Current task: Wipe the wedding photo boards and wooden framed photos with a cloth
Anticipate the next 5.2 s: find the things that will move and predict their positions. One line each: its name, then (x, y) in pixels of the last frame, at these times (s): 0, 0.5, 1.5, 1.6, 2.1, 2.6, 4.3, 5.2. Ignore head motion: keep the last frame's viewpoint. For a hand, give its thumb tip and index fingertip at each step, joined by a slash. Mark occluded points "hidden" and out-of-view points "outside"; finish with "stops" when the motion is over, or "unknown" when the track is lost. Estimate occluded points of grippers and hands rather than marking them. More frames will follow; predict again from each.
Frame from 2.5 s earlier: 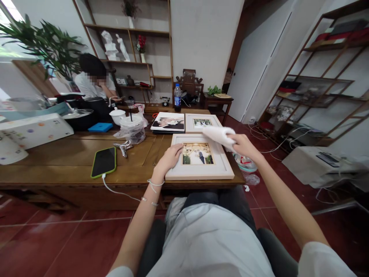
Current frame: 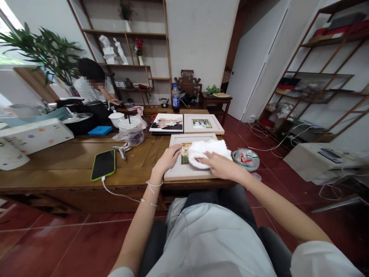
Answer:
white folded cloth: (209, 152) (205, 137) (200, 138) (200, 129) (191, 159) (182, 147) (228, 169) (228, 169)
light wooden framed photo: (196, 155) (196, 155) (196, 155) (196, 155) (196, 156) (198, 155) (199, 115) (203, 121)
left hand: (181, 150)/(184, 146) (181, 150)/(184, 146) (178, 151)/(184, 145) (178, 150)/(182, 144) (169, 146)/(165, 137) (169, 144)/(174, 143) unknown
right hand: (213, 166)/(196, 158) (207, 148)/(193, 142) (207, 148)/(192, 141) (205, 140)/(191, 132) (201, 171)/(183, 174) (194, 159)/(175, 156) (228, 121)/(227, 124) (221, 124)/(223, 127)

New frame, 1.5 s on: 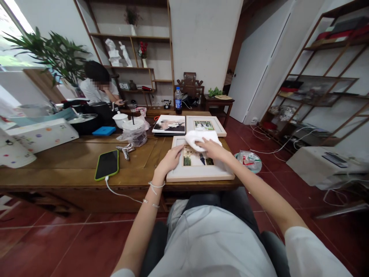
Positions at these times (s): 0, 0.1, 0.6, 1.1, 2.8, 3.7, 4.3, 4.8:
white folded cloth: (202, 140) (202, 131) (193, 161) (184, 148) (230, 172) stops
light wooden framed photo: (198, 156) (198, 156) (198, 157) (200, 157) (202, 117) (204, 122) stops
left hand: (180, 153)/(186, 146) (180, 152)/(184, 145) (171, 147)/(167, 138) (171, 145)/(176, 144) unknown
right hand: (209, 150)/(194, 143) (207, 142)/(193, 133) (203, 172)/(185, 176) (196, 161)/(177, 157) (230, 123)/(230, 126) (223, 126)/(225, 129) stops

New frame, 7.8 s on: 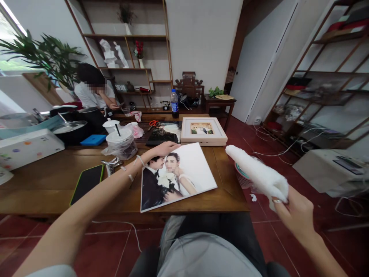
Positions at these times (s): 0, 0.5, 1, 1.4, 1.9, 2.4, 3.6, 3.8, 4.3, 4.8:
white folded cloth: (259, 174) (226, 174) (226, 171) (225, 170) (226, 169) (218, 158) (216, 155) (218, 151) (215, 155) (214, 155)
white wedding portrait board: (175, 175) (190, 175) (192, 175) (192, 178) (188, 179) stops
left hand: (182, 146)/(176, 152) (199, 150)/(192, 154) (195, 152)/(192, 152) (179, 177)/(179, 165) (177, 169)/(180, 161) (176, 170)/(179, 162) stops
right hand: (276, 193)/(267, 180) (231, 192)/(223, 193) (224, 188)/(216, 182) (225, 188)/(213, 180) (225, 186)/(215, 179) (221, 170)/(210, 164) (219, 168)/(207, 162) (221, 164)/(210, 159) (215, 167)/(203, 161) (216, 166)/(204, 161)

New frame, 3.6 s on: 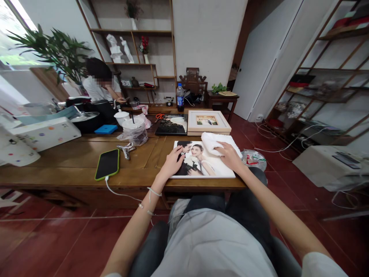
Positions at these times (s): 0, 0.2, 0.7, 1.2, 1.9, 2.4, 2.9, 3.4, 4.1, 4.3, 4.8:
white folded cloth: (220, 145) (222, 140) (219, 145) (219, 145) (219, 153) (218, 150) (219, 154) (215, 146) (210, 159) (210, 155) (210, 142)
right hand: (224, 155)/(213, 149) (226, 151)/(216, 146) (220, 154)/(209, 148) (221, 153)/(210, 148) (221, 166)/(208, 162) (218, 163)/(206, 157) (221, 168)/(209, 163) (214, 157)/(205, 152) (216, 177)/(201, 173) (214, 169)/(201, 166) (207, 152)/(198, 147)

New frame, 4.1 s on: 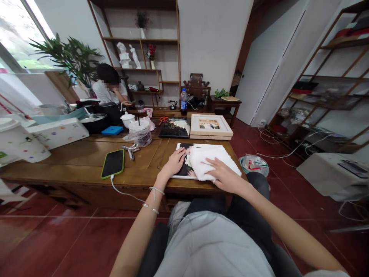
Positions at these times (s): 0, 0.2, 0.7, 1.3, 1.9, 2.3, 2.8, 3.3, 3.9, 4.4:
white folded cloth: (212, 162) (212, 158) (212, 145) (211, 158) (210, 167) (209, 149) (207, 166) (208, 154) (217, 161) (186, 140)
right hand: (217, 180)/(203, 176) (215, 172)/(203, 169) (209, 155)/(200, 150) (215, 173)/(202, 169) (213, 185)/(199, 181) (207, 159)/(198, 155) (207, 184)/(194, 180) (198, 160)/(193, 153) (222, 175)/(211, 171) (185, 147)/(178, 147)

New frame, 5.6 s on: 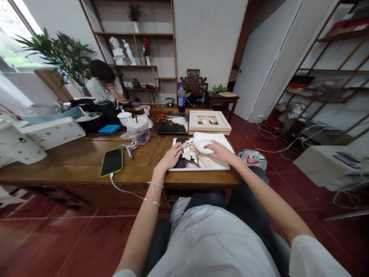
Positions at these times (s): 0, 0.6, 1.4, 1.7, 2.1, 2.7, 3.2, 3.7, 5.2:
white folded cloth: (212, 143) (211, 166) (216, 159) (214, 160) (211, 141) (203, 152) (204, 153) (204, 150) (195, 163)
right hand: (212, 154)/(201, 149) (223, 180)/(206, 179) (224, 172)/(208, 170) (222, 173)/(206, 171) (210, 149)/(200, 146) (210, 164)/(198, 163) (200, 165)/(189, 160) (203, 161)/(192, 158) (180, 176)/(176, 168)

